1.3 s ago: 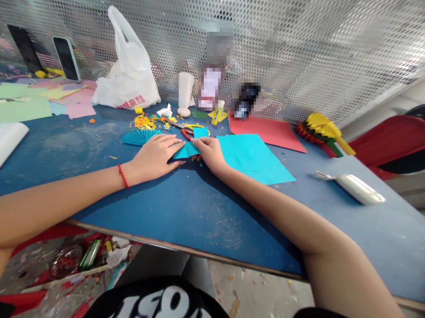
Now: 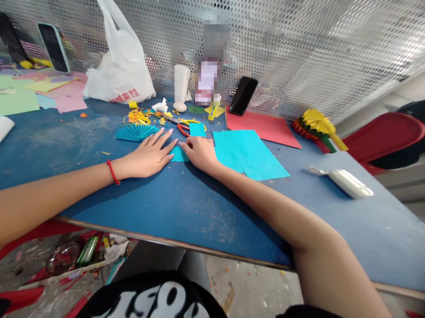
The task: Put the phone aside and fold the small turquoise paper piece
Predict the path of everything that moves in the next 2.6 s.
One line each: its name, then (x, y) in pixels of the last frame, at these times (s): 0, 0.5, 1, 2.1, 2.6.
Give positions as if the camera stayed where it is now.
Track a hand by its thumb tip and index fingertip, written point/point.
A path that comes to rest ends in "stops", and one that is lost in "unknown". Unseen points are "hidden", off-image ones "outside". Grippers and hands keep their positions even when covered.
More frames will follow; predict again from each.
small turquoise paper piece: (179, 154) (179, 154) (180, 153) (184, 150) (189, 175)
left hand: (172, 155)/(177, 142) (173, 155)/(179, 146) (173, 157)/(179, 147) (180, 170)/(179, 148) (187, 174)/(194, 161)
right hand: (180, 143)/(185, 151) (185, 144)/(186, 153) (185, 146)/(187, 156) (186, 144)/(191, 155) (188, 170)/(197, 175)

